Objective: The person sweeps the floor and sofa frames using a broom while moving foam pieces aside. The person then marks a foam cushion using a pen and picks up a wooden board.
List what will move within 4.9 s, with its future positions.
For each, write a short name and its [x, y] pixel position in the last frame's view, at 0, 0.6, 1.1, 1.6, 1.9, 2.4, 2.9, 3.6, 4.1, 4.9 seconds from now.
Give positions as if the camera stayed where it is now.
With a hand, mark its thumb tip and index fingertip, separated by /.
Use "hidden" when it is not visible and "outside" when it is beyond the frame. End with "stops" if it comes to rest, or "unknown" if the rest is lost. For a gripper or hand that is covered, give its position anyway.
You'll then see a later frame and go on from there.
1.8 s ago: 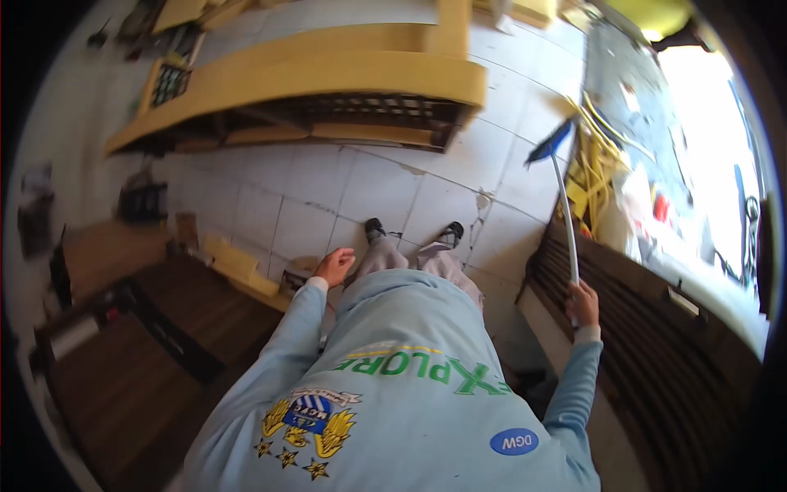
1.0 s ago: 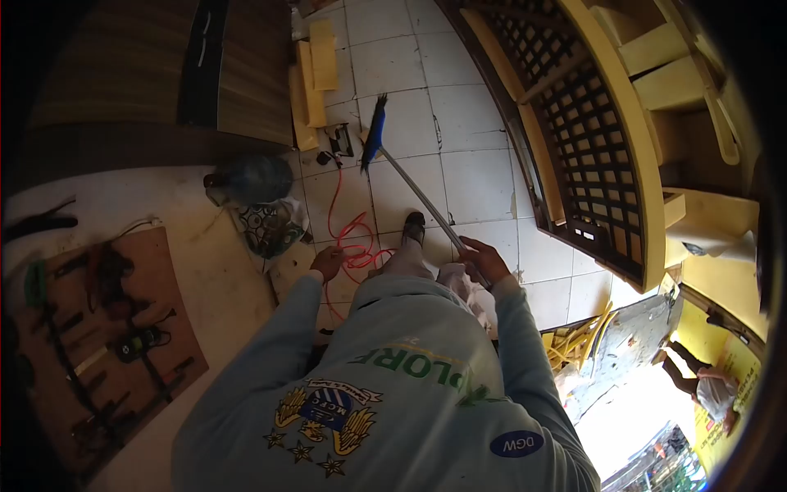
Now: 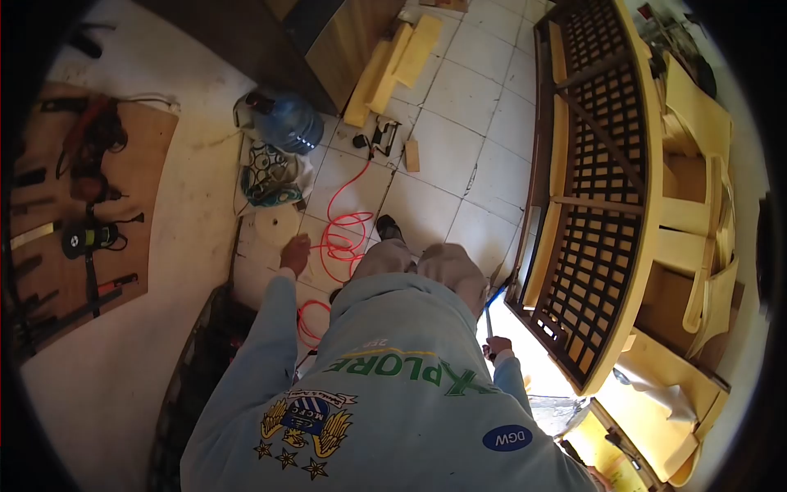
blue broom with grey handle: [488, 314] [486, 260] [488, 251] [486, 249] [482, 256] [483, 254] [482, 260] [484, 258] [484, 255] [470, 157]
left hand: [308, 245]/[310, 242] [314, 287]/[313, 284] [303, 273]/[303, 272] [301, 254]/[300, 250] [298, 256]/[297, 254] [300, 262]/[299, 260] [296, 251]/[296, 247] [298, 262]/[297, 259] [305, 259]/[304, 252] [336, 246]/[332, 243]
right hand: [483, 343]/[480, 347] [492, 300]/[493, 302] [495, 281]/[496, 284] [490, 278]/[490, 282] [488, 277]/[487, 281] [488, 272]/[487, 273] [484, 274]/[484, 276] [486, 270]/[487, 271] [485, 267]/[484, 268] [480, 201]/[482, 200]

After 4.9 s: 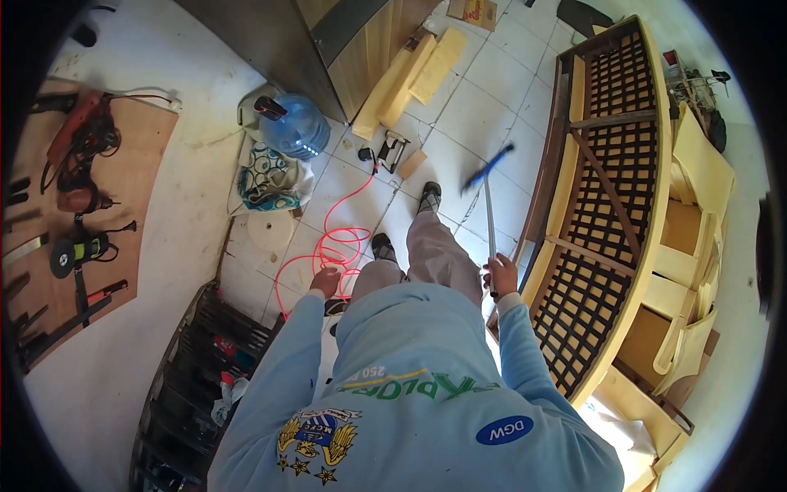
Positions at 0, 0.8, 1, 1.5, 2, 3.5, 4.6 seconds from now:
blue broom with grey handle: [489, 212] [488, 136] [496, 134] [479, 134] [471, 128] [465, 126] [530, 253]
small wooden block: [411, 164] [411, 164] [414, 163] [414, 178] [347, 178] [350, 187] hidden
left hand: [340, 275]/[335, 269] [426, 154]/[411, 142] [423, 158]/[414, 145] [416, 175]/[407, 168] [357, 172]/[343, 166] [361, 182]/[344, 173] [317, 237]/[317, 228]
right hand: [491, 259]/[493, 255] [486, 200]/[496, 205] [486, 208]/[496, 212] [481, 208]/[490, 209] [477, 215]/[493, 213] [472, 207]/[484, 201] [508, 311]/[509, 302]

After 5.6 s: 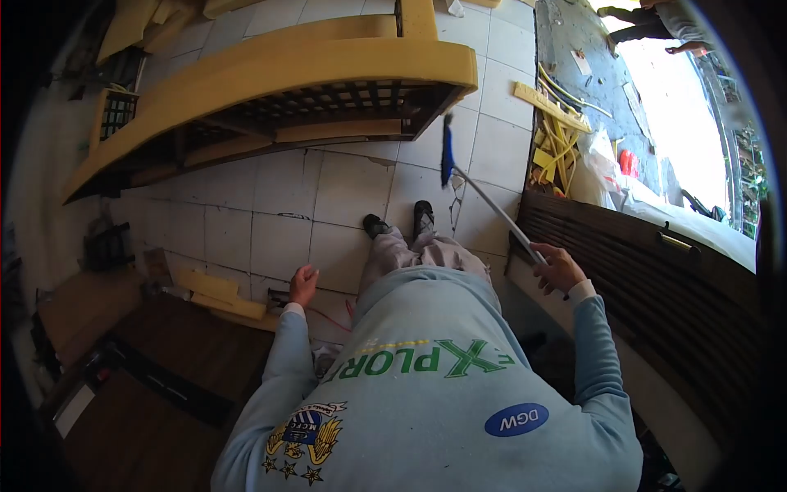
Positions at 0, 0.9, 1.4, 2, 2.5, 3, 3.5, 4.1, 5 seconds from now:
blue broom with grey handle: [486, 199] [591, 139] [578, 94] [537, 3] [578, 33] outside outside outside [581, 20]
left hand: [316, 271]/[310, 266] [430, 191]/[404, 178] [461, 22]/[441, 7] [447, 22]/[417, 11] [435, 28]/[406, 17] [447, 33]/[417, 22] [515, 39]/[500, 37] [546, 98]/[538, 103] [568, 18]/[553, 24]
right hand: [538, 268]/[533, 248] [602, 202]/[601, 190] [588, 133]/[588, 133] [572, 38]/[565, 39] [597, 58]/[595, 57] outside outside outside [590, 17]/[584, 19]

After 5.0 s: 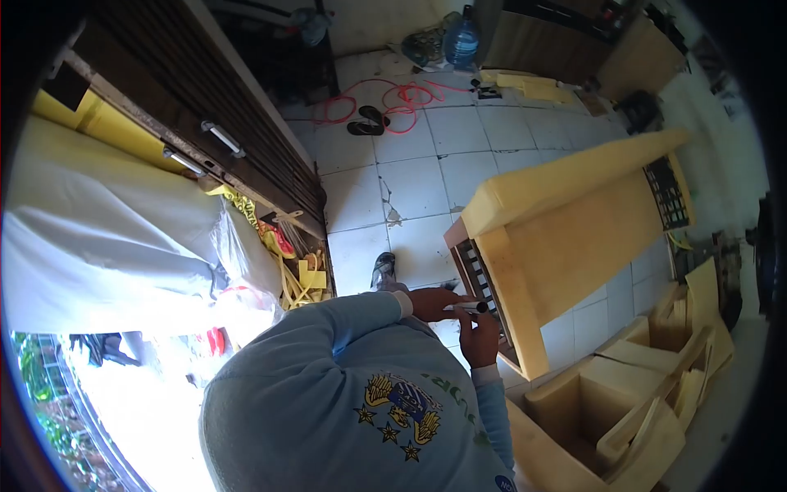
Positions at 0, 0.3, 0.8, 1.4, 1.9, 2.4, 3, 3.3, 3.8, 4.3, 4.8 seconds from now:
blue broom with grey handle: [460, 306] [346, 200] [298, 175] [285, 245] stops
left hand: [461, 315]/[468, 298] [333, 191]/[333, 188] [290, 165]/[281, 173] [328, 185]/[321, 181] [406, 81]/[402, 83] [480, 49]/[476, 50] [504, 54]/[500, 54] [532, 55]/[529, 54] [594, 55]/[593, 55] [607, 68]/[600, 67] [617, 77]/[614, 77]
right hand: [460, 312]/[465, 300] [435, 262]/[442, 250] [462, 281]/[469, 280] [561, 193]/[566, 196] outside outside [608, 1]/[608, 0] [631, 31]/[634, 33] [612, 122]/[610, 125] [628, 114]/[624, 117] [655, 104]/[654, 105]

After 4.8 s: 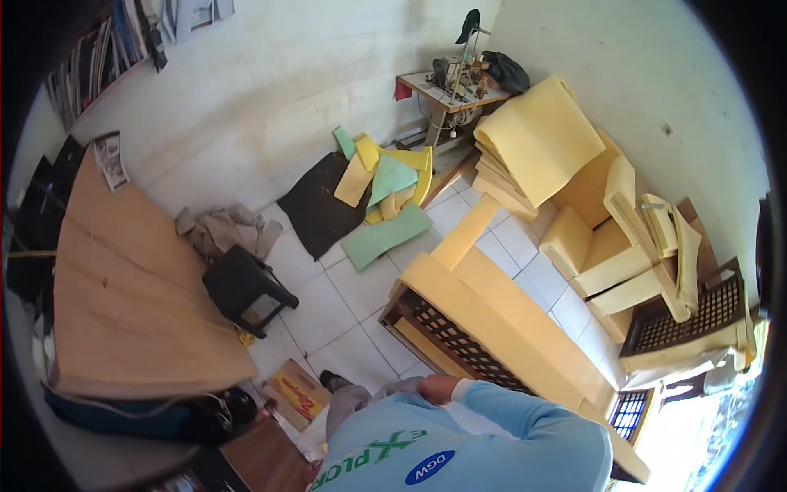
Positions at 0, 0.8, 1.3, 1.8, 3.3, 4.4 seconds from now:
dark blue marker pen: hidden hidden hidden [318, 249] [417, 317] [503, 266]
rectangular green foam sheet: [386, 236] [386, 236] [386, 236] [386, 236] [386, 236] [365, 232]
left hand: [318, 448]/[316, 449] [299, 384]/[294, 380] [418, 414]/[422, 415] [274, 410]/[277, 410] [253, 252]/[254, 252] [359, 252]/[360, 234]
right hand: [426, 401]/[421, 398] [346, 309]/[342, 311] [316, 288]/[315, 291] [332, 257]/[324, 248] [417, 321]/[417, 326] [487, 266]/[496, 272]

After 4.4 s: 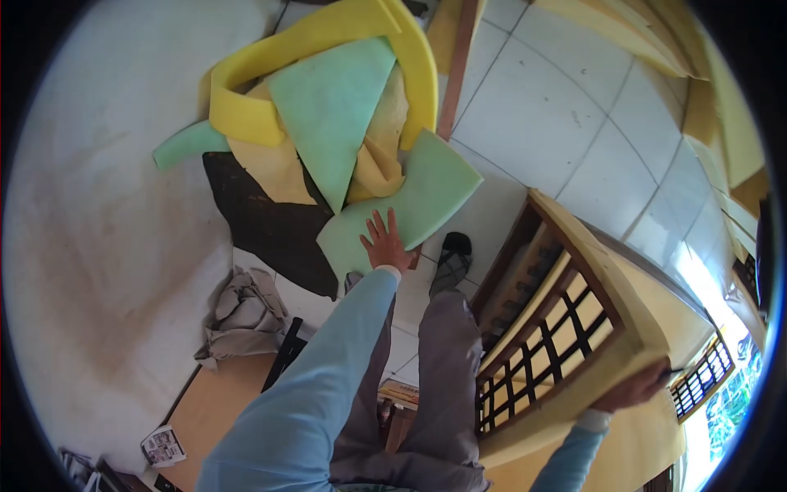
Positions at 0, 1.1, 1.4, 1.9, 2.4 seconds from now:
dark blue marker pen: [674, 371] [673, 381] [664, 365] [509, 328] outside
rectangular green foam sheet: [400, 209] [245, 121] stops
long narrow wooden board: [456, 74] [445, 90] [460, 139] [526, 302] outside
left hand: [411, 250]/[392, 214] [424, 198]/[410, 188] [430, 262]/[422, 259] [494, 397]/[493, 375] [448, 351]/[461, 321]
right hand: [652, 362]/[662, 358] [624, 350]/[662, 355] [654, 360]/[654, 346] [487, 352]/[531, 330] outside

